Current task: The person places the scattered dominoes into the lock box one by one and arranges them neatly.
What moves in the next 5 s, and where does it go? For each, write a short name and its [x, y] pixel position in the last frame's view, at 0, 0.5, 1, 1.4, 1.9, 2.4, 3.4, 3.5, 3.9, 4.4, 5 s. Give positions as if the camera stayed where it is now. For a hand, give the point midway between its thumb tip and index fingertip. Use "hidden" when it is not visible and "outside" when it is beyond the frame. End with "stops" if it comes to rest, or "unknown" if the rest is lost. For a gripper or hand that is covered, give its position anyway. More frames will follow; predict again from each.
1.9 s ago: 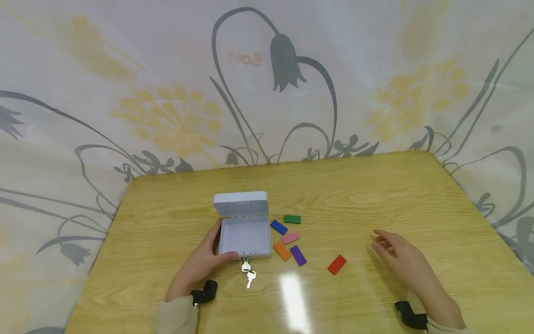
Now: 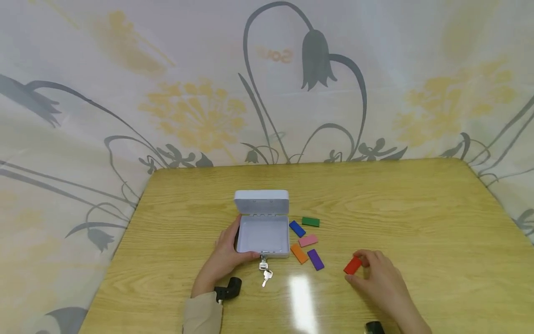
red domino: [353, 265] [352, 265] [340, 262] [314, 247] [290, 236] [269, 234] [263, 230] [259, 231] [252, 232] stops
right hand: [350, 264] [350, 264] [338, 259] [315, 249] [292, 238] [271, 235] [264, 231] [261, 232] [255, 235] [254, 236] [253, 232]

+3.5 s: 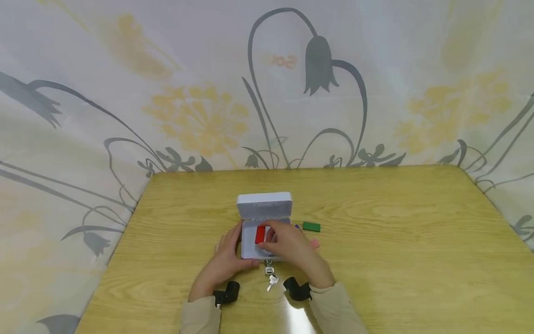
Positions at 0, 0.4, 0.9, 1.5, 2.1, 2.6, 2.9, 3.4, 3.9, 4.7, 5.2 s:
red domino: [260, 235] [252, 236] stops
right hand: [262, 236] [256, 239] [254, 241] [253, 236] [255, 237] [256, 233] [256, 231] [274, 239] [295, 240] [314, 251] [316, 264]

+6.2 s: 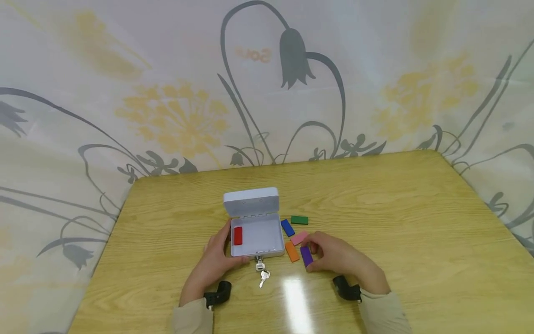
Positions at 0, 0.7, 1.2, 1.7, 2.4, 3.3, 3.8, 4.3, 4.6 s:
purple domino: [306, 256] [308, 245] [303, 233] [286, 231] [273, 229] [259, 225] [245, 227] [245, 231] [245, 232]
right hand: [307, 257] [306, 246] [302, 235] [286, 232] [272, 230] [258, 227] [246, 229] stops

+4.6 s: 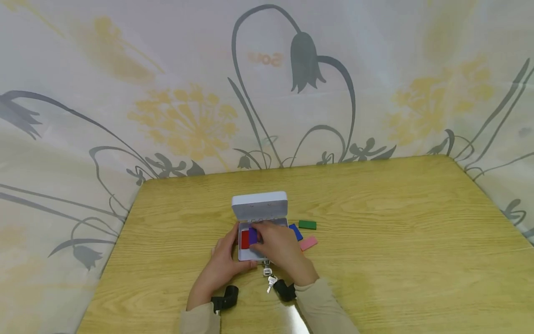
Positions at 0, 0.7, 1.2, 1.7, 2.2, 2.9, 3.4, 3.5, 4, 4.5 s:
right hand: [254, 237] [255, 237] [254, 238] [255, 239] [254, 238] [253, 233] [267, 235] [272, 236] [296, 235] [310, 229]

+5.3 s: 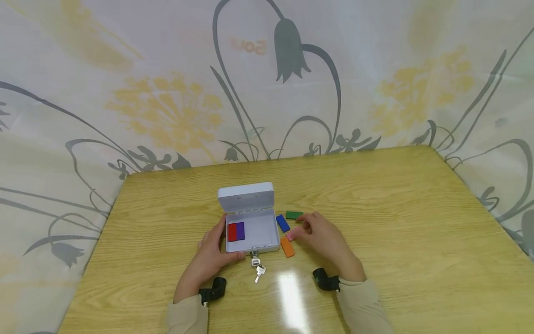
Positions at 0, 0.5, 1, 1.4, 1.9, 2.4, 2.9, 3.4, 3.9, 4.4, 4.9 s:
pink domino: [292, 235] [294, 233] [297, 230] [303, 228] [303, 228] [303, 228] [305, 223] [297, 222] [288, 224] [284, 224] [274, 225]
right hand: [296, 228] [293, 230] [297, 229] [304, 226] [304, 229] [305, 229] [306, 225] [297, 223] [288, 223] [284, 224] [274, 223]

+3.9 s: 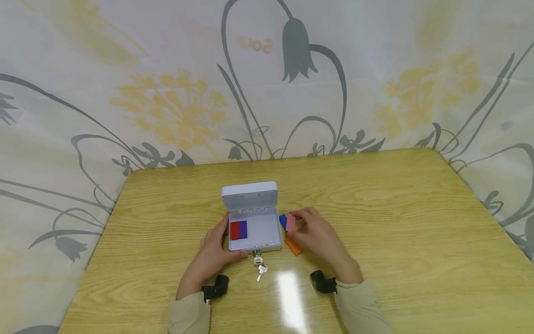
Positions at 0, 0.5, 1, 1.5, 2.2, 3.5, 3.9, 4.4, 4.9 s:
pink domino: [291, 224] [287, 223] [277, 224] [271, 221] [262, 218] [251, 224] stops
right hand: [291, 223] [287, 224] [277, 222] [272, 221] [263, 220] [252, 225] stops

